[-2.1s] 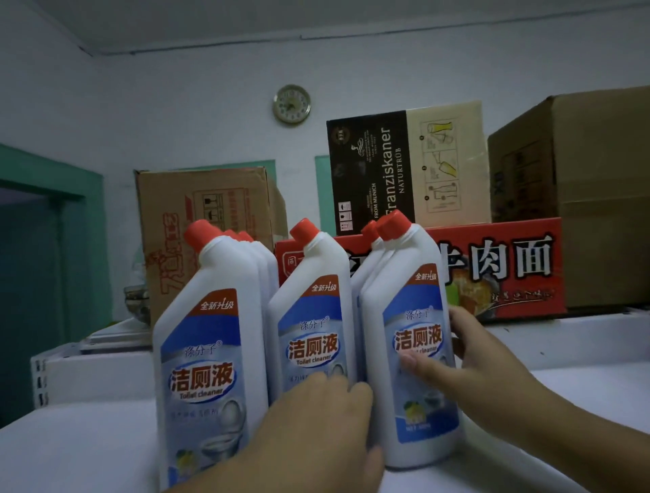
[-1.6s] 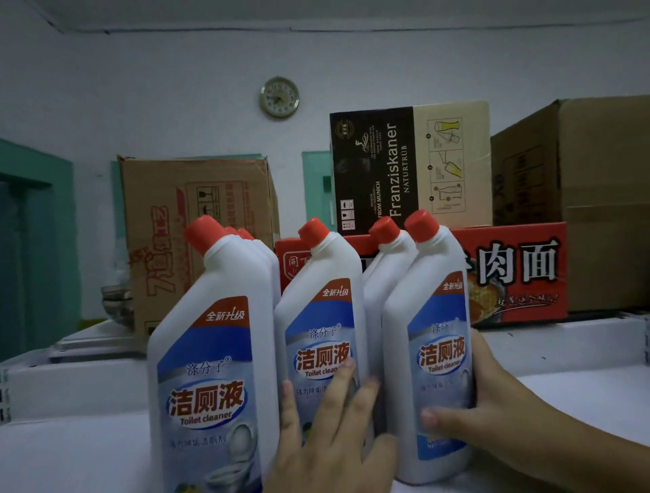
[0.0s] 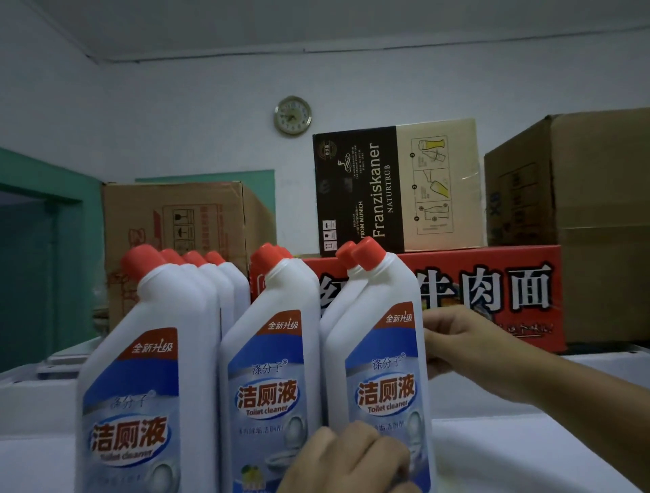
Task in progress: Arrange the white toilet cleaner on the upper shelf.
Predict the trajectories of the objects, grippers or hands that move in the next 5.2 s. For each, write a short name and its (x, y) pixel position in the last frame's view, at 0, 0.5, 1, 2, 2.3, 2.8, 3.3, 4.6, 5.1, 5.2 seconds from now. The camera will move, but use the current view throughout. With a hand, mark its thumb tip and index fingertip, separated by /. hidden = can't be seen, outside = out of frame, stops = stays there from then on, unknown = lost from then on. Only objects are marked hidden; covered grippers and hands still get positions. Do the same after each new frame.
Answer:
white angled-neck toilet cleaner bottle: hidden hidden hidden (373, 377) (375, 373) (361, 383) (335, 383) stops
white angled-neck toilet cleaner bottle: (272, 381) (272, 381) (272, 381) (272, 381) (272, 381) (283, 375) (204, 408) (309, 358) (307, 338) (307, 338)
white angled-neck toilet cleaner bottle: (145, 412) (145, 412) (145, 412) (145, 412) (145, 412) (145, 412) (160, 409) (190, 390) (185, 368) (185, 368)

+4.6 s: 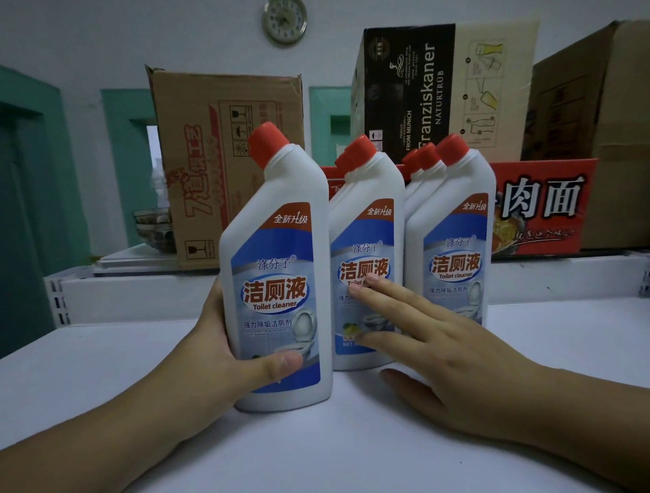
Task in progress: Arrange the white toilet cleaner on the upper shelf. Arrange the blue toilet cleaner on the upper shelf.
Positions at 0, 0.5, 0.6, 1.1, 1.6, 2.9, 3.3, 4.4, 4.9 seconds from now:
white angled-neck toilet cleaner bottle: (366, 256) (355, 243) (355, 243) hidden hidden hidden hidden hidden hidden
white angled-neck toilet cleaner bottle: (277, 274) (266, 259) (266, 259) hidden hidden hidden hidden hidden hidden

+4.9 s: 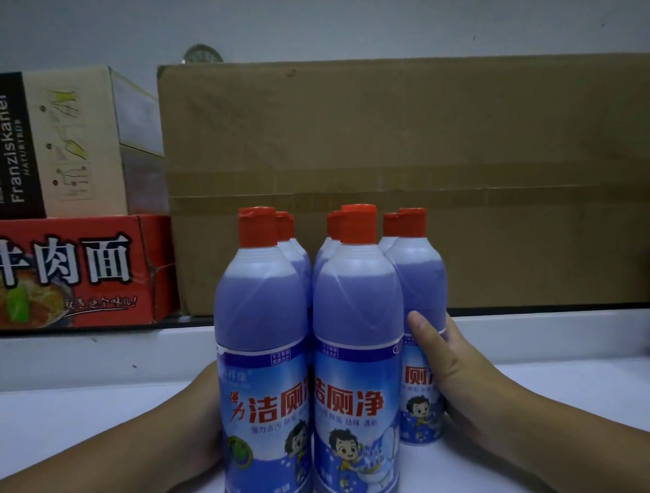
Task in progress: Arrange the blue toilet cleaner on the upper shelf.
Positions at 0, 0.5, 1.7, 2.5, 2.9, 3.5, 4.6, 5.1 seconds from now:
blue cleaner bottle with cartoon label: (264, 366) (267, 362) (269, 348) (266, 352) (270, 351) (267, 352) (260, 363) (248, 360)
blue cleaner bottle with cartoon label: (357, 361) (357, 361) (360, 345) (357, 347) (355, 352) (358, 348) (354, 359) (345, 356)
right hand: (401, 306)/(389, 288) (392, 345)/(407, 285) (359, 483)/(339, 399) (352, 469)/(336, 410) (351, 465)/(348, 410) (371, 462)/(363, 411) (366, 457)/(362, 429) (388, 399)/(392, 389)

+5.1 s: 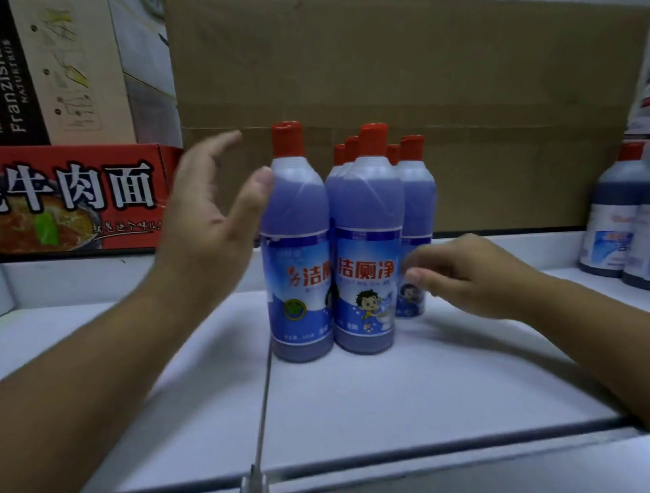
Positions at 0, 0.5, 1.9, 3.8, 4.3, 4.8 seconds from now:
dark blue cleaner bottle with white label: hidden outside hidden hidden hidden (637, 247)
left hand: (267, 172)/(239, 129) outside outside unknown
right hand: (399, 272)/(396, 278) outside outside unknown

